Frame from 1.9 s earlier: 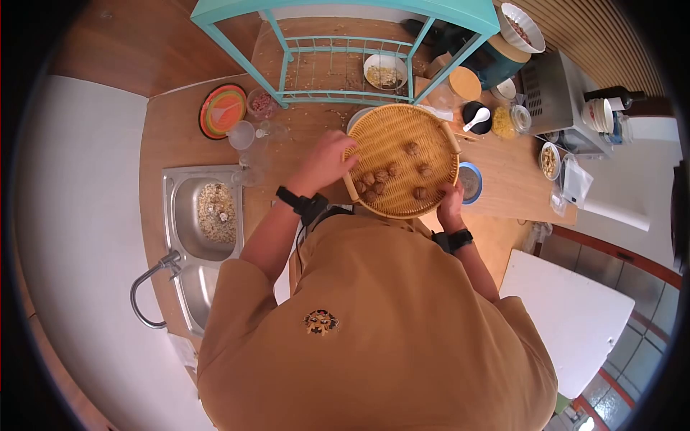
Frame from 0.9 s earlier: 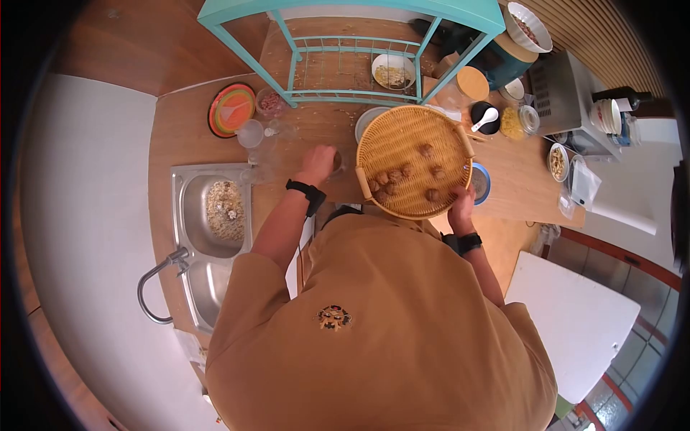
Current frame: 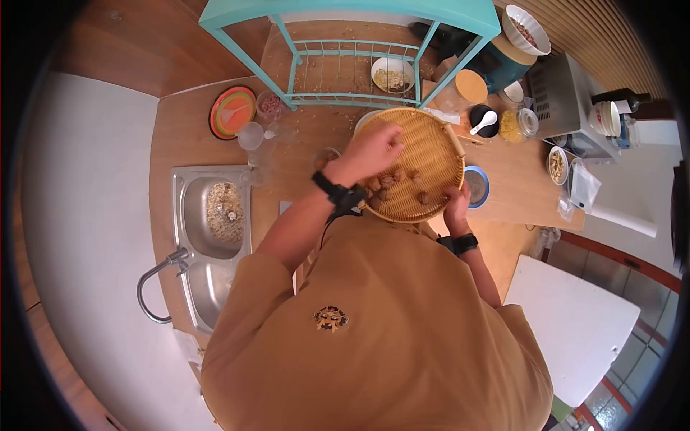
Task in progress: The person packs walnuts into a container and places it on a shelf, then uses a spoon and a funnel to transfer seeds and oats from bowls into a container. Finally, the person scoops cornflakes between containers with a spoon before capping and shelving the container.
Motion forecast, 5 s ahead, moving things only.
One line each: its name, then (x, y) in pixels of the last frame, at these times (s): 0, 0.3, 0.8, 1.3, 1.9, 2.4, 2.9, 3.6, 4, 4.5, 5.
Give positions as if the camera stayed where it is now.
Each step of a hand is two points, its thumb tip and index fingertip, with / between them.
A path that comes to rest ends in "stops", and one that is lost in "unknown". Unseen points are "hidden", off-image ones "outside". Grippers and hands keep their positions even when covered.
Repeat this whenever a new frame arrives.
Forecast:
round wicker tray: (410, 165) (414, 165) (415, 166) (417, 165) (416, 164) (419, 165) (424, 168) (417, 167) (426, 168) stops
brown walnut: (423, 197) (403, 209) (391, 204) (393, 203) (393, 204) (395, 203) (398, 206) hidden hidden hidden hidden
left hand: (400, 149)/(399, 137) (324, 157)/(321, 148) (326, 165)/(326, 164) (354, 150)/(353, 145) (369, 144)/(363, 131) (327, 163)/(329, 159) (325, 164)/(327, 160) (398, 191)/(402, 184) (324, 151)/(323, 141) (329, 164)/(329, 163) (414, 192)/(414, 188)
right hand: (448, 188)/(445, 179) (455, 192)/(450, 186) (456, 193)/(453, 187) (457, 194)/(455, 185) (456, 191)/(453, 183) (460, 194)/(456, 187) (463, 198)/(460, 188) (457, 195)/(455, 187) (464, 199)/(461, 191) stops

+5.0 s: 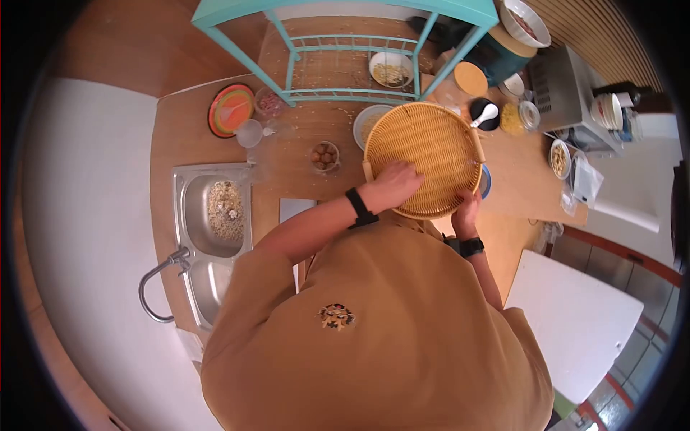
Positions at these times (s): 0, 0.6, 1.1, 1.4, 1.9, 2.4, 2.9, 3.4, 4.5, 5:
left hand: (413, 187)/(413, 183) (323, 154)/(319, 145) (376, 153)/(375, 147) (388, 177)/(390, 174) (319, 158)/(314, 152) (319, 163)/(315, 156) (366, 145)/(359, 139) (401, 188)/(398, 179) (398, 193)/(399, 184) (398, 199)/(400, 191)

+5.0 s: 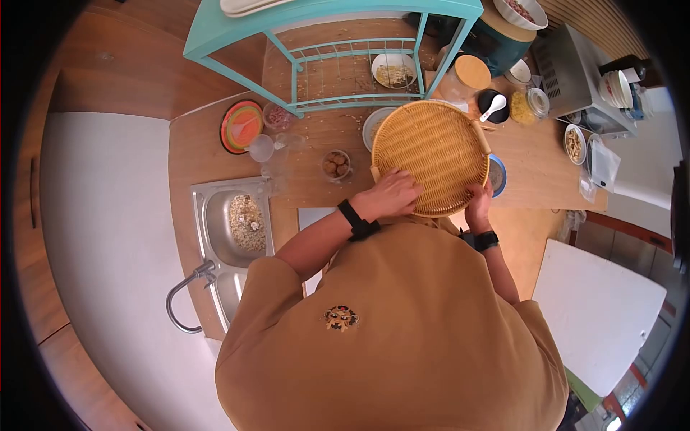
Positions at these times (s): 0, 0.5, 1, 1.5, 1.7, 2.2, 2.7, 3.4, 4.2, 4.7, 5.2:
round wicker tray: (430, 158) (433, 160) (434, 162) (434, 161) (435, 162) (437, 160) (436, 161) (430, 162) (436, 167) (441, 172) (442, 174)
left hand: (411, 202)/(412, 194) (337, 161)/(327, 150) (345, 167)/(339, 155) (344, 165)/(335, 152) (345, 164)/(335, 156) (341, 162)/(331, 162) (343, 164)/(338, 162) (395, 195)/(396, 194) (334, 159)/(327, 155) (372, 157)/(365, 152) (408, 189)/(410, 182)
right hand: (472, 186)/(470, 176) (474, 188)/(472, 180) (475, 190)/(473, 180) (476, 190)/(473, 181) (476, 191)/(473, 180) (476, 191)/(474, 181) (476, 191)/(474, 181) (474, 190)/(470, 181) (476, 196)/(474, 187) (478, 203)/(479, 188) (479, 204)/(477, 198)

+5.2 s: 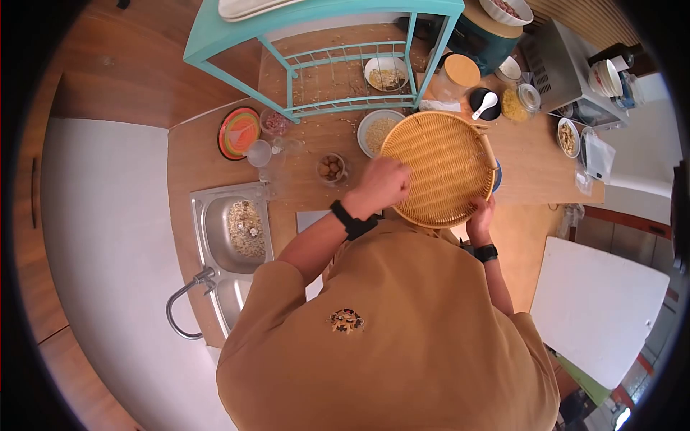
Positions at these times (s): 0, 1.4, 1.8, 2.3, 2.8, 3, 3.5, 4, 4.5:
round wicker tray: (437, 169) (534, 178) stops
clear plastic walnut container: (331, 169) (333, 169) (332, 161) (372, 60) (396, 59) (399, 59) (398, 63) (390, 62) (377, 62)
left hand: (404, 185)/(405, 179) (346, 175)/(332, 167) (352, 172)/(325, 152) (380, 71)/(359, 42) (402, 68)/(391, 44) (404, 66)/(394, 38) (400, 69)/(393, 42) (393, 70)/(387, 42) (380, 72)/(373, 48)
right hand: (475, 199)/(472, 193) (529, 204)/(522, 199) (536, 216)/(530, 218) (499, 248)/(493, 249) (471, 299)/(467, 298) (459, 306)/(456, 305) (461, 305)/(456, 305) (456, 299)/(453, 299) (450, 300)/(446, 300)

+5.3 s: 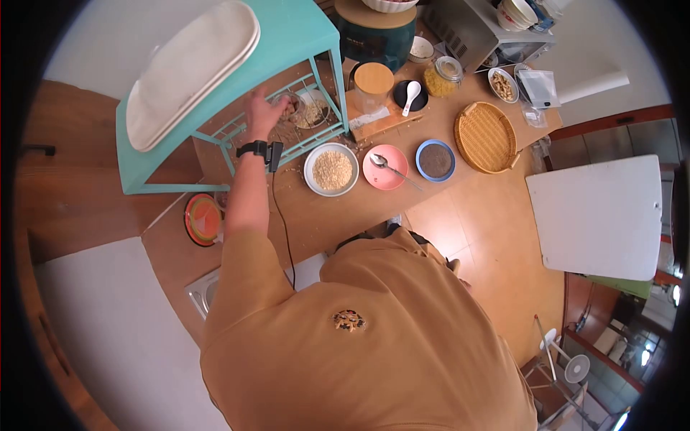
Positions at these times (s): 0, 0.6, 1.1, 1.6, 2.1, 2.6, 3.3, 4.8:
translucent plastic funnel: (226, 233) (226, 233) (226, 233) (227, 233) (206, 234) (341, 214) (389, 198) (364, 204)
small clear plastic bottle: hidden (240, 223) (240, 223) (240, 223) (240, 223) (240, 223) (241, 221) (356, 220)
left hand: (283, 97)/(266, 90) (340, 257)/(335, 253) (322, 278)/(312, 277) (211, 247)/(205, 250) (191, 255)/(188, 254) (290, 242)/(295, 236) (247, 218)/(227, 221) (362, 210)/(361, 195)
right hand: (454, 279)/(452, 280) (450, 214)/(448, 216) (430, 213)/(433, 216) (441, 219)/(440, 220) (438, 224)/(439, 228) (338, 204)/(338, 211) (376, 197)/(372, 202) (372, 196)/(373, 194)

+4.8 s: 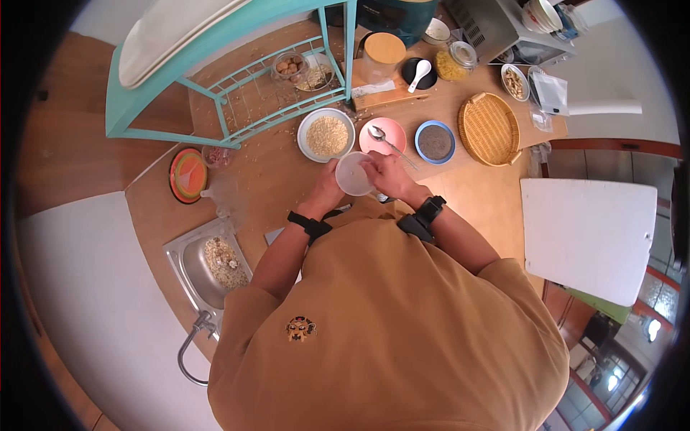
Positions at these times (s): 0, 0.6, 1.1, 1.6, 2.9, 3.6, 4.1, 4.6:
translucent plastic funnel: (356, 175) (348, 170) (346, 172) (334, 183) (277, 205) stops
blue bowl of seeds: (434, 142) (434, 142) (436, 142) (435, 141) (315, 183) stops
left hand: (353, 179)/(354, 163) (357, 176)/(353, 158) (356, 177)/(354, 163) (350, 188)/(345, 174) (284, 212)/(278, 199) stops
right hand: (366, 165)/(367, 164) (361, 164)/(364, 157) (428, 159)/(436, 160) (442, 157)/(436, 160) (337, 184)/(337, 191) (345, 148)/(341, 157) (342, 142)/(337, 145) (335, 164)/(336, 162)

